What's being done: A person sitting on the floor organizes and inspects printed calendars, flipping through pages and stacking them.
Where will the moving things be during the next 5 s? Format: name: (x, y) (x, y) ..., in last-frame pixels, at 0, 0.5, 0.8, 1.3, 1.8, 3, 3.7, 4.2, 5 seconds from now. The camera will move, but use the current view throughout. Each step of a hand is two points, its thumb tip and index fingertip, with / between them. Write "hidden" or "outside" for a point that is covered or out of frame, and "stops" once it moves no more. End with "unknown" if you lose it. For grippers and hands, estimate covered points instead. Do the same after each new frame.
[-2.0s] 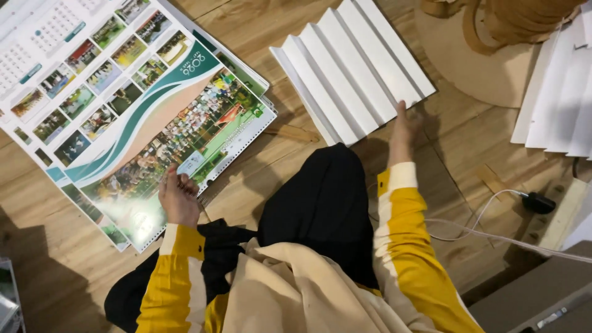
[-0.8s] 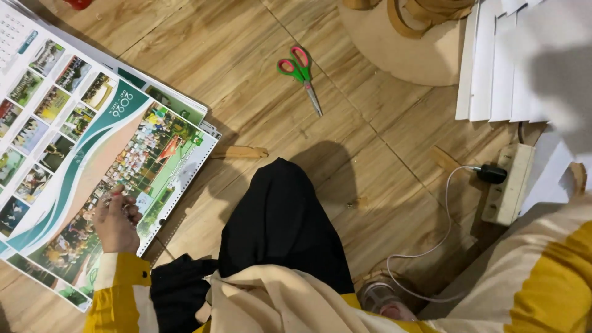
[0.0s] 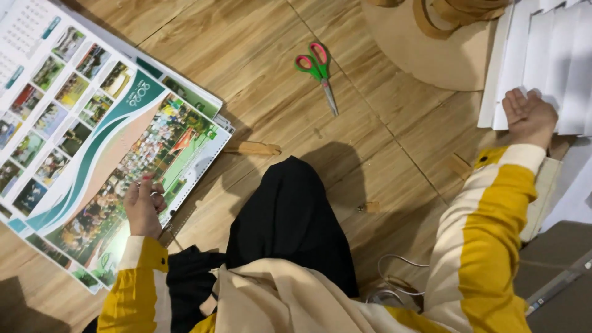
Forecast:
2026 photo wall calendar: (92, 134) (92, 134) (92, 134) (92, 134) (92, 134) (123, 156) (129, 155) (132, 154) (112, 158)
white binding wire: (146, 188) (166, 193) (177, 195) (220, 180) (216, 165) (213, 164) (214, 162) (214, 163) (215, 169)
left hand: (143, 178)/(153, 174) (150, 187)/(145, 185) (172, 190)/(176, 188) (199, 197)/(206, 193) (194, 188)/(204, 189) (199, 186)/(204, 189) (191, 184)/(201, 194) (197, 186)/(199, 196) (202, 186)/(209, 194)
right hand: (541, 100)/(531, 90) (238, 151)/(240, 142) (207, 179)/(216, 176) (235, 153)/(236, 151) (230, 138)/(237, 142) (232, 136)/(237, 139) (228, 136)/(237, 142) (229, 141)/(237, 141) (248, 113)/(256, 115)

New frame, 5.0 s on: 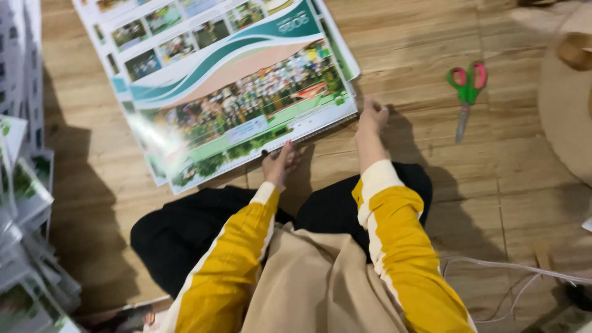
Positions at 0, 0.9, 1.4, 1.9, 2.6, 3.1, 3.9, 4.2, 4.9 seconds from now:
green and pink scissors: (466, 95) (466, 95) (469, 110) (472, 126) (587, 105) outside stops
stack of pleated white and blue sheets holding binding wires: hidden hidden (512, 1) (486, 26) (480, 31) (481, 29) (465, 64) (470, 99) (448, 119)
2026 photo wall calendar: (217, 69) (207, 31) (207, 31) (207, 31) (207, 31) (207, 31) (207, 31) (207, 31) (239, 77)
left hand: (293, 143)/(288, 153) (326, 166)/(327, 150) (327, 166)/(327, 153) (319, 166)/(327, 147) (316, 169)/(322, 147) (318, 171)/(323, 149) (317, 174)/(323, 151) (311, 177)/(316, 153) (219, 153)/(203, 144)

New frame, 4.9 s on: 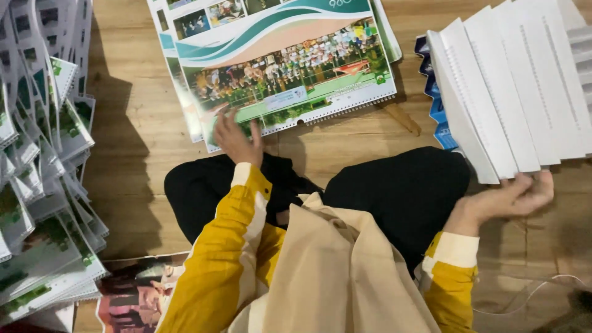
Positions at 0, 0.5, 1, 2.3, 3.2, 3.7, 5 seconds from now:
2026 photo wall calendar: (276, 51) (284, 50) (275, 40) (281, 64) stops
white binding wire: (352, 109) (366, 96) (359, 84) (369, 83) stops
white binding wire: hidden hidden (444, 90) (444, 90) (444, 90) (450, 92) (290, 138)
left hand: (251, 121)/(236, 110) (224, 145)/(220, 141) (237, 138)/(236, 140) (270, 149)/(272, 148) (270, 150)/(273, 148) (270, 151)/(274, 149) (279, 145)/(280, 142)
right hand: (526, 179)/(542, 175) (369, 92)/(369, 98) (441, 118)/(452, 121) (440, 109)/(454, 103) (434, 116)/(452, 111) (437, 115)/(452, 114) (310, 135)/(308, 131)

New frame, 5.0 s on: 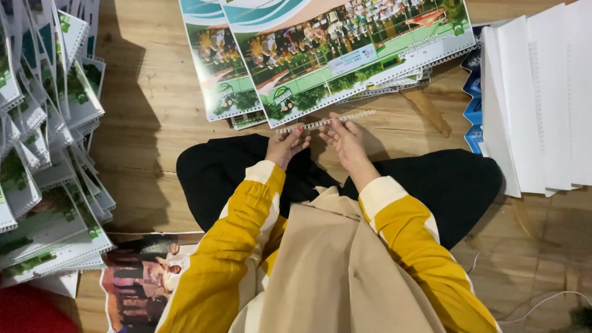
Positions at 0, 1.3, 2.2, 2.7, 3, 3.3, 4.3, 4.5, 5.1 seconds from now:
2026 photo wall calendar: (352, 42) (352, 42) (349, 39) (345, 36) (342, 37) (343, 36) (358, 37) (353, 39) (332, 40)
white binding wire: (433, 64) (433, 64) (433, 61) (430, 57) (429, 57) (428, 56) (440, 69) (436, 72) (421, 77)
white binding wire: (326, 122) (324, 127) (319, 109) (317, 106) (317, 105) (315, 105) (325, 116) (322, 116) (310, 120)
left hand: (301, 128)/(302, 125) (301, 128)/(299, 126) (297, 115)/(296, 124) (297, 112)/(296, 122) (298, 112)/(297, 119) (299, 110)/(298, 121) (298, 120)/(292, 124) (295, 121)/(290, 125) (294, 120)/(287, 124)
right hand: (335, 119)/(332, 115) (348, 115)/(340, 128) (348, 94)/(348, 103) (348, 93)/(348, 104) (348, 92)/(348, 102) (348, 90)/(350, 102) (353, 96)/(357, 105) (349, 98)/(353, 103) (347, 97)/(350, 107)

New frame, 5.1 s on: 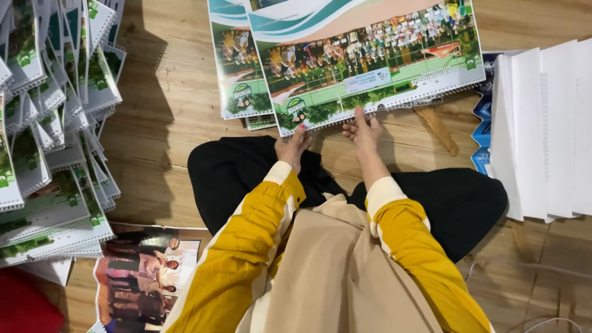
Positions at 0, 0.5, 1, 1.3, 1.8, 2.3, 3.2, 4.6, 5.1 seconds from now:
2026 photo wall calendar: (365, 51) (365, 51) (361, 46) (356, 47) (351, 48) (354, 47) (316, 36) hidden hidden
white binding wire: (438, 94) (439, 94) (438, 98) (430, 103) (421, 107) (421, 105) (357, 149) hidden hidden
white binding wire: (327, 125) (326, 126) (325, 126) (316, 126) (308, 126) (311, 125) (237, 114) hidden hidden
left hand: (305, 125)/(297, 128) (307, 130)/(293, 131) (300, 126)/(302, 133) (291, 125)/(288, 137) (270, 126)/(272, 133) (268, 128)/(271, 132) (303, 127)/(286, 125) unknown
right hand: (359, 108)/(360, 118) (356, 112)/(364, 117) (374, 110)/(372, 117) (368, 110)/(371, 116) (358, 111)/(360, 118) (354, 111)/(360, 115) (376, 139)/(377, 145) (409, 118)/(413, 108) (420, 99)/(421, 93)

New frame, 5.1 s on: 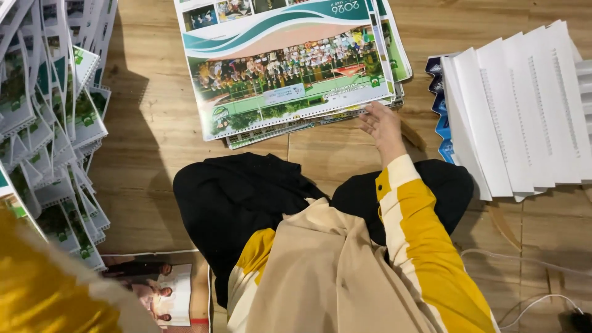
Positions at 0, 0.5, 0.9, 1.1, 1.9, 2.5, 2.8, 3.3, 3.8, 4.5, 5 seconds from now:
set of loose 2026 calendar pages: (282, 51) (285, 43) (291, 52) (269, 55) (295, 48) (293, 48) (261, 45) (272, 45) (248, 39) (288, 47) (236, 13)
right hand: (375, 109)/(376, 103) (382, 97)/(388, 90) (394, 75)/(390, 69) (398, 94)/(395, 87) (398, 69)/(398, 68) (386, 80)/(388, 79) (394, 80)/(388, 77) (385, 78)/(386, 78) (386, 87)/(387, 83) (390, 74)/(389, 72) (375, 86)/(371, 86)

